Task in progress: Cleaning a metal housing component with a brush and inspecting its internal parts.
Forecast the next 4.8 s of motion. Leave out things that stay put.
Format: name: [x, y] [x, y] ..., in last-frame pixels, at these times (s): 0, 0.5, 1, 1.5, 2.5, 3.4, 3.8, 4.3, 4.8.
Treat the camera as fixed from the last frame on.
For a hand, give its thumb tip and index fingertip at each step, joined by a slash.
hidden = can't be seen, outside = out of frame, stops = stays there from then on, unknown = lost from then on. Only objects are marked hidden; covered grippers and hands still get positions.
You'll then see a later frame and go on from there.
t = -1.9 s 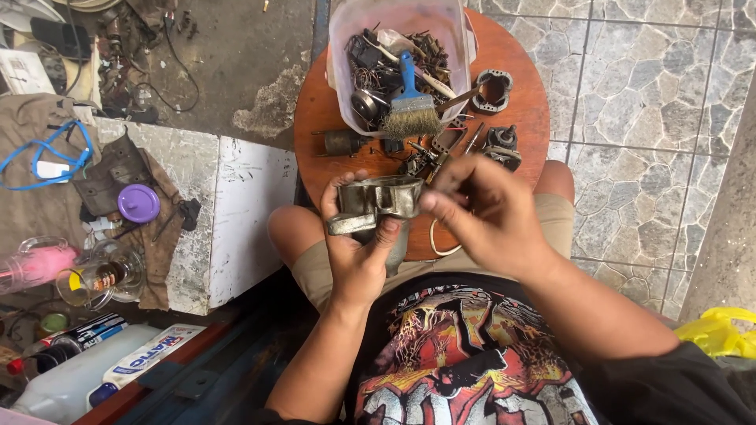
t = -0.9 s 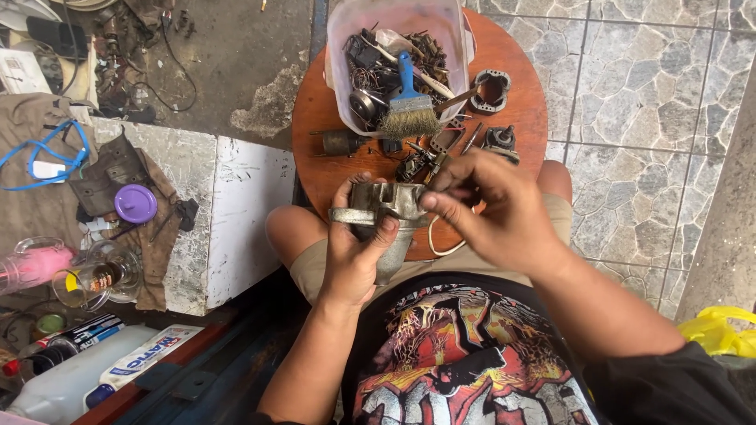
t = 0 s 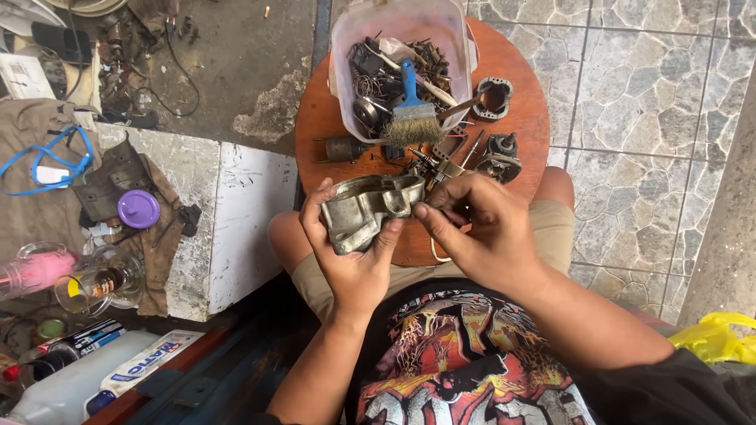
gray cast metal housing: [367, 209] [370, 211] [375, 209] [375, 210] [384, 222] [382, 227] [382, 229] [377, 226] [378, 219]
small dark piece of sandpaper: [419, 204] [423, 199] [424, 190] [420, 204] hidden [414, 199] [408, 211] [396, 219] [398, 223]
left hand: [402, 218]/[333, 194] [405, 217]/[334, 195] [404, 220]/[337, 192] [401, 217]/[346, 184] [397, 223]/[357, 185] [364, 206]/[383, 194] [370, 221]/[361, 179] [367, 225]/[357, 172] [369, 231]/[349, 174]
right hand: [418, 205]/[433, 207] [418, 201]/[433, 203] [419, 190]/[432, 190] [417, 206]/[430, 204] [411, 206]/[427, 202] [412, 206]/[421, 192] [407, 213]/[419, 210] [395, 224]/[409, 221] [396, 229]/[408, 230]

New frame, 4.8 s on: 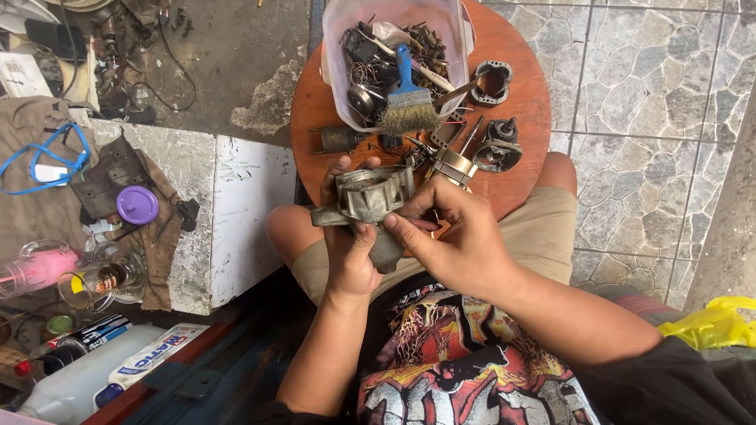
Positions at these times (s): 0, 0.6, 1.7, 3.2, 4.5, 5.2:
small dark piece of sandpaper: [391, 214] [403, 205] [407, 182] [418, 193] [415, 197] [404, 201]
left hand: [362, 222]/[341, 164] [351, 223]/[352, 160] [361, 223]/[346, 167] [333, 188]/[366, 177] [309, 209]/[345, 170] [328, 203]/[339, 173]
right hand: [389, 219]/[401, 220] [402, 208]/[414, 208] [403, 186]/[416, 193] [414, 195]/[424, 180] [411, 200]/[420, 185] [403, 202]/[410, 204]

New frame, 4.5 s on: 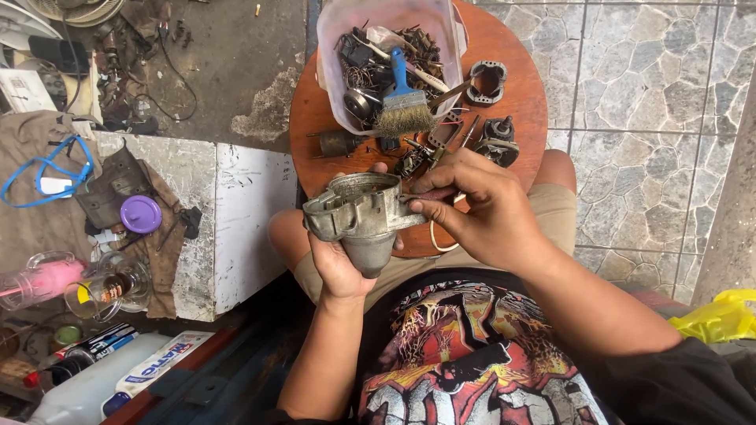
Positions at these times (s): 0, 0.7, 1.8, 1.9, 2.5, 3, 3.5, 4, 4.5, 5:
gray cast metal housing: [361, 218] [358, 218] [356, 212] [359, 209] [369, 207] [374, 196] [374, 196] [372, 201] [369, 201] [357, 208]
small dark piece of sandpaper: [409, 198] [398, 203] [396, 203] [400, 188] [400, 201] [403, 203] [414, 198] [415, 193] [392, 213] [427, 206]
left hand: [306, 213]/[341, 174] [325, 207]/[335, 177] [342, 206]/[346, 169] [335, 199]/[338, 163] [385, 233]/[338, 162] [397, 223]/[336, 160] [396, 222]/[335, 164] [402, 225]/[334, 172] [399, 225]/[321, 175] [390, 231]/[301, 185]
right hand: [406, 201]/[413, 186] [398, 203]/[404, 205] [399, 202]/[401, 202] [399, 193]/[403, 193] [397, 203]/[403, 201] [404, 204]/[412, 204] [414, 195]/[422, 197] [413, 193]/[421, 197] [391, 215]/[397, 217] [433, 209]/[435, 195]

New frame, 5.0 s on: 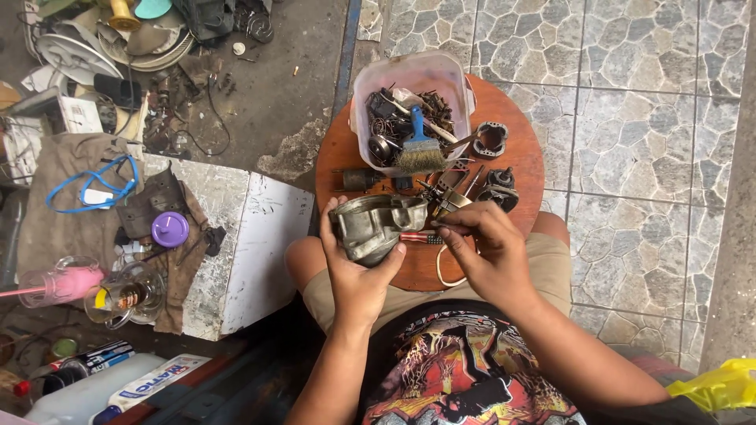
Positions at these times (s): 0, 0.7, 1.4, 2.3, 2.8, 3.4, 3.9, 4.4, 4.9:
gray cast metal housing: [376, 226] [391, 242] [388, 242] [395, 238] [397, 239] [400, 235] [400, 230] [408, 232] [407, 227]
small dark piece of sandpaper: [437, 226] [440, 234] [440, 250] [435, 236] [426, 239] [420, 237] [447, 225] [432, 221] [435, 216]
left hand: [403, 247]/[330, 202] [406, 261]/[357, 215] [419, 268]/[323, 201] [420, 268]/[373, 204] [426, 272]/[374, 205] [416, 266]/[378, 199] [402, 261]/[375, 200] [395, 254]/[408, 213] [388, 247]/[408, 212]
right hand: [442, 228]/[445, 216] [448, 239]/[443, 229] [443, 253]/[443, 247] [433, 243]/[437, 233] [425, 242]/[431, 237] [426, 242]/[430, 233] [448, 227]/[454, 223] [431, 222]/[447, 217] [434, 220]/[450, 220]

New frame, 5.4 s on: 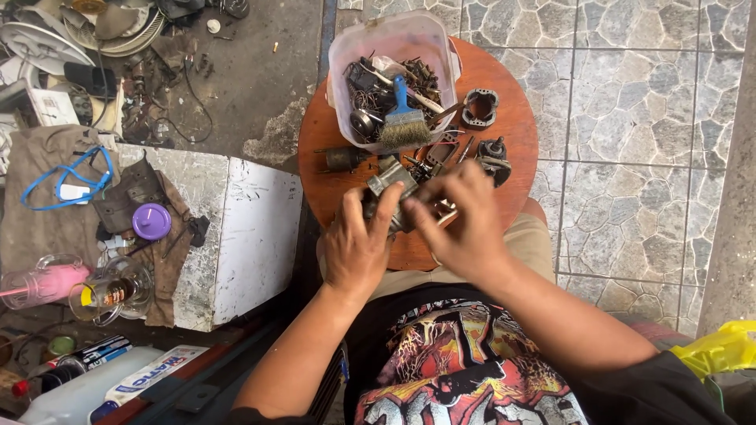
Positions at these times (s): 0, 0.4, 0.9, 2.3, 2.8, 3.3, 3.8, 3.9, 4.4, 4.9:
small dark piece of sandpaper: [422, 186] [423, 182] [410, 190] [423, 198] [421, 195] [407, 203] [407, 204] [425, 183] [458, 161] [407, 213]
left hand: [381, 224]/[396, 186] [385, 224]/[396, 181] [363, 186]/[380, 152] [386, 222]/[356, 165] [402, 216]/[363, 165] [398, 212]/[353, 164] [395, 213]/[348, 167] [398, 213]/[351, 166] [426, 236]/[361, 172] [433, 261]/[383, 188]
right hand: [407, 203]/[423, 202] [416, 192]/[433, 192] [412, 193]/[424, 188] [418, 200]/[433, 199] [417, 194]/[433, 194] [406, 203]/[419, 203] [410, 198]/[425, 198] [421, 183]/[437, 185] [456, 164]/[469, 166] [405, 215]/[420, 207]

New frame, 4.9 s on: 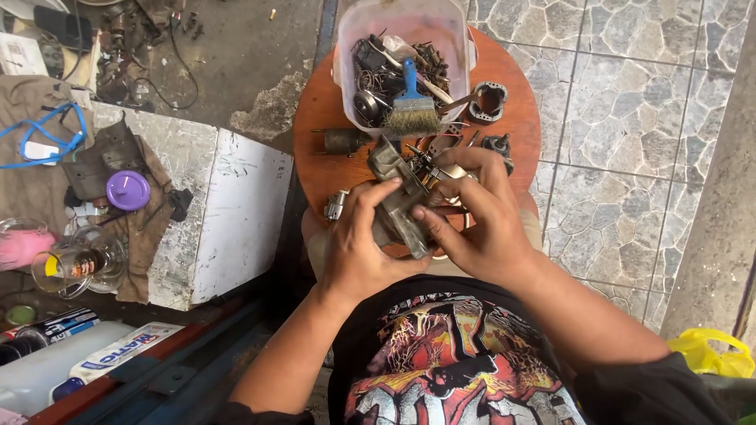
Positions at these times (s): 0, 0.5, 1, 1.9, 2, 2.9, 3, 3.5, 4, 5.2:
gray cast metal housing: [399, 197] [375, 205] [381, 208] [378, 213] [380, 210] [357, 195] [362, 195] [365, 194] [373, 188] [369, 187]
small dark piece of sandpaper: [421, 207] [451, 173] [445, 181] [411, 209] [419, 202] [440, 179] [411, 185] [442, 177] [405, 191] [444, 181]
left hand: [440, 257]/[395, 177] [338, 183]/[372, 190] [377, 225]/[365, 187] [335, 197]/[393, 188] [342, 193]/[396, 188] [311, 177]/[364, 181] [317, 171]/[368, 175] [325, 170]/[376, 175] [341, 174]/[369, 160] [346, 174]/[368, 164]
right hand: [418, 208]/[435, 201] [453, 178]/[459, 167] [449, 183]/[451, 171] [414, 221]/[411, 213] [422, 204]/[419, 199] [453, 185]/[437, 179] [426, 201]/[408, 196] [446, 176]/[453, 167] [409, 204]/[400, 198] [450, 182]/[446, 175]

